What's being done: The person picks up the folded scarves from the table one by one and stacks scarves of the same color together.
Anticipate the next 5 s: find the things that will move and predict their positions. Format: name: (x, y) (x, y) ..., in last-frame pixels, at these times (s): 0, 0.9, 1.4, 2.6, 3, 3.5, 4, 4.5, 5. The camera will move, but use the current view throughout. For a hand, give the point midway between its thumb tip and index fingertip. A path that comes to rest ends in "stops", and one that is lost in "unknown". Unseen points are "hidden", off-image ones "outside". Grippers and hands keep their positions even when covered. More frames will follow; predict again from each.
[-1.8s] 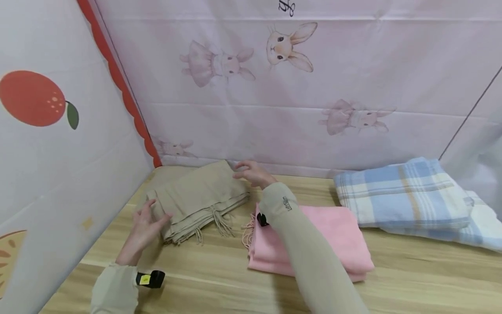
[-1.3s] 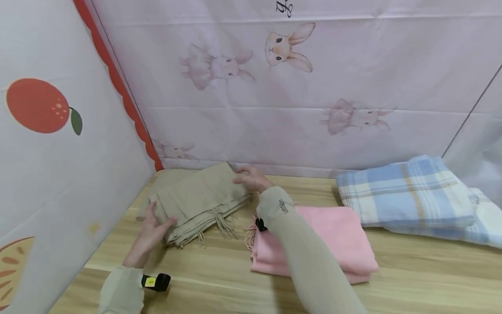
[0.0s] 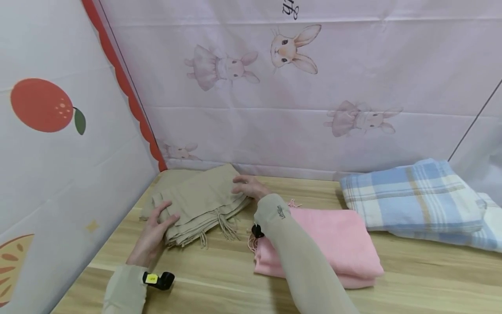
beige scarf with sparse tassels: (202, 201) (199, 200) (195, 189) (196, 197) (195, 201) (193, 206) (192, 212) (193, 217) (191, 223)
left hand: (171, 208) (172, 207) (165, 194) (166, 198) (166, 199) (163, 203) (164, 208) (165, 211) (162, 217)
right hand: (229, 185) (227, 184) (226, 172) (230, 183) (230, 188) (227, 197) (227, 204) (226, 212) (224, 219)

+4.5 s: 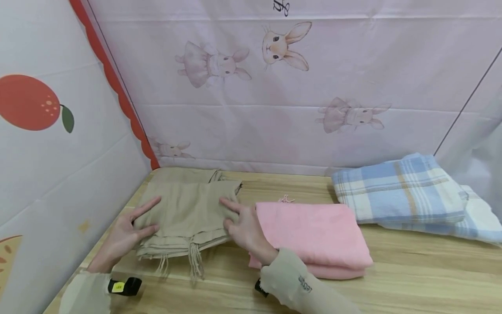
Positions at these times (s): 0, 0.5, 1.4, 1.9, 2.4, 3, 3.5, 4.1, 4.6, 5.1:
beige scarf with sparse tassels: (187, 215) (185, 221) (188, 229) (190, 236) (193, 230) (190, 244) stops
left hand: (158, 210) (156, 216) (159, 222) (160, 228) (163, 223) (156, 242) (159, 241) (159, 243) (160, 243) (158, 227)
right hand: (220, 209) (218, 217) (220, 229) (220, 237) (224, 235) (224, 250) (230, 266) (232, 273) (232, 270) (225, 260)

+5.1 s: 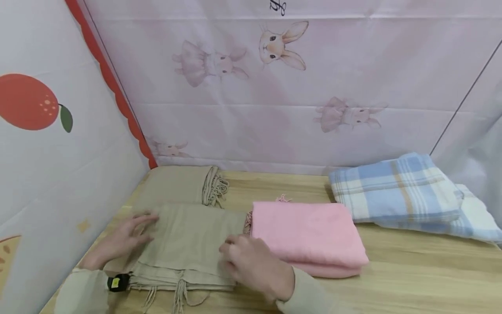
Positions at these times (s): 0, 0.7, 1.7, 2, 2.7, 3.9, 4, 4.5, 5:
left hand: (155, 227) (149, 200) (144, 194) (146, 191) (144, 190) (145, 189) (145, 189) (146, 189) (154, 192)
right hand: (222, 259) (209, 193) (206, 186) (206, 184) (207, 184) (206, 188) (205, 189) (200, 190) (193, 191)

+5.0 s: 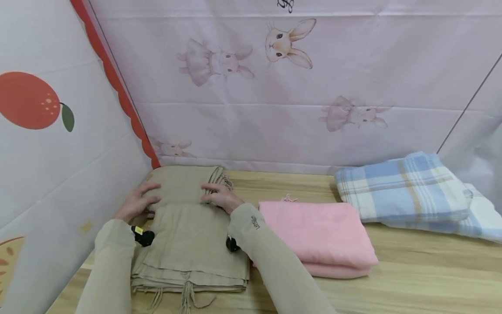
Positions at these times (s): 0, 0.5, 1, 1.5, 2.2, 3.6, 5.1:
beige scarf with thick fringe: (184, 185) (185, 185) (184, 175) (185, 174) (185, 175) (189, 190) (196, 220)
left hand: (158, 191) (157, 187) (153, 172) (153, 170) (154, 171) (156, 188) (161, 218)
right hand: (197, 190) (200, 194) (201, 181) (202, 177) (205, 178) (211, 196) (219, 226)

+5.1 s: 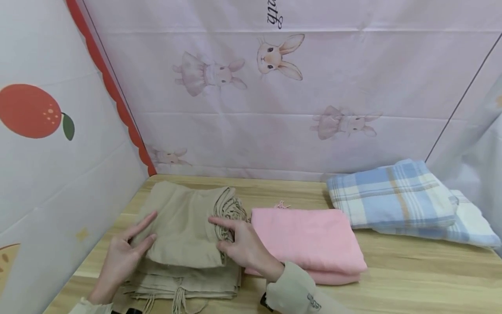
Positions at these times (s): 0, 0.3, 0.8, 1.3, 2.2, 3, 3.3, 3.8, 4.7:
beige scarf with sparse tassels: (186, 278) (186, 278) (186, 278) (186, 278) (185, 279) (188, 267) stops
beige scarf with thick fringe: (188, 224) (190, 227) (190, 232) (195, 240) (193, 237) (192, 226) stops
left hand: (155, 222) (156, 225) (158, 231) (162, 237) (158, 236) (159, 225) (160, 221) (182, 211) (222, 203)
right hand: (210, 231) (212, 233) (213, 239) (217, 249) (220, 254) (215, 241) (231, 234) (269, 217) (326, 208)

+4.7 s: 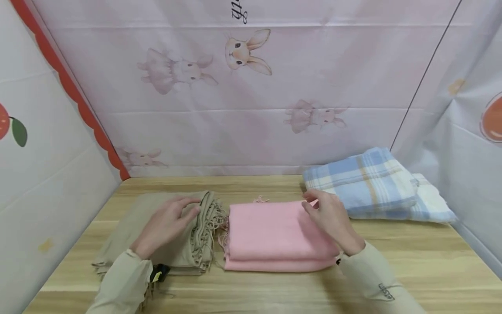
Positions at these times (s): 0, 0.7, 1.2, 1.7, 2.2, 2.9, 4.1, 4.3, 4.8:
left hand: (198, 203) (235, 197) (257, 193) (277, 184) (292, 181) (303, 182) (316, 184) (318, 185) (320, 188)
right hand: (300, 200) (331, 193) (349, 190) (366, 182) (374, 175) (382, 173) (383, 169) stops

